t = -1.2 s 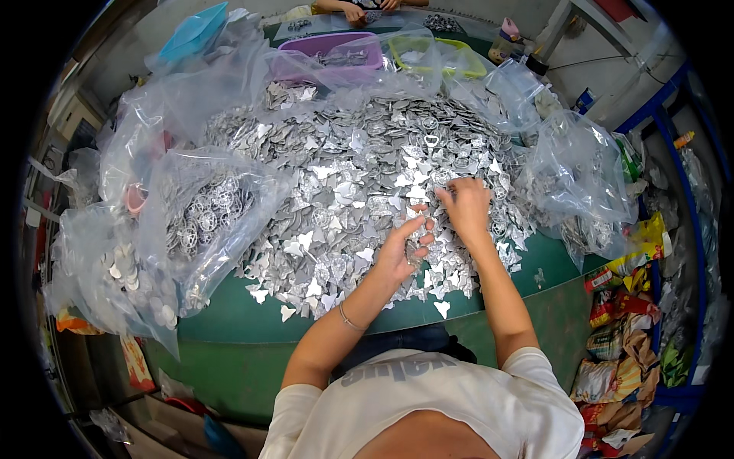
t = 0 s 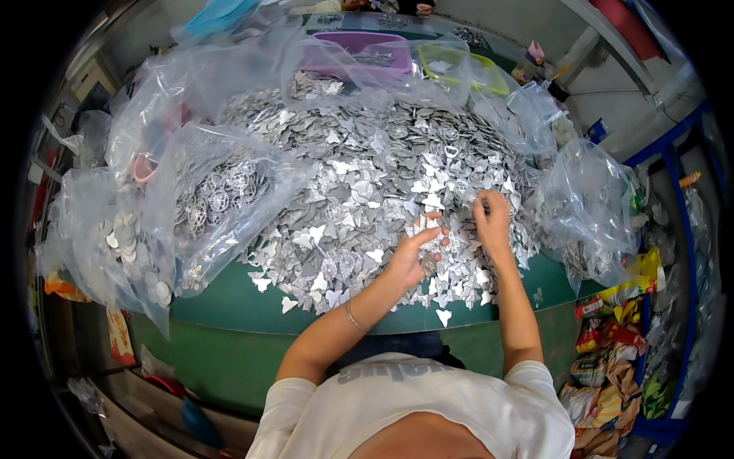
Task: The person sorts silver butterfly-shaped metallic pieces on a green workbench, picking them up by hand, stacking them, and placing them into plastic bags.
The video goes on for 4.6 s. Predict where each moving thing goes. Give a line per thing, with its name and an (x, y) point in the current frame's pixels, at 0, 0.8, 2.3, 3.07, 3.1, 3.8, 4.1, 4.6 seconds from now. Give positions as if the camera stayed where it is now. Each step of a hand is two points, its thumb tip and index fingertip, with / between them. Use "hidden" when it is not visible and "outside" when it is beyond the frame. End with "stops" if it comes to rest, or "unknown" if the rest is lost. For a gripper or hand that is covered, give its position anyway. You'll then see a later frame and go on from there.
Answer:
stack of silver butterfly pieces: (429, 250) (421, 233) (424, 234) (422, 230) (422, 228) (419, 228) (413, 221) (435, 251)
silver butterfly piece: (485, 207) (435, 190) hidden hidden hidden hidden hidden hidden
left hand: (437, 227)/(438, 215) (414, 206)/(420, 200) (418, 211)/(422, 202) (415, 207)/(421, 198) (411, 205)/(420, 196) (417, 211)/(418, 203) (407, 202)/(407, 196) (440, 224)/(434, 215)
right hand: (471, 205)/(472, 204) (440, 181)/(435, 184) (419, 172)/(415, 168) (416, 156)/(415, 160) (417, 162)/(416, 166) (427, 193)/(421, 187) (435, 272)/(431, 260) (447, 226)/(445, 222)

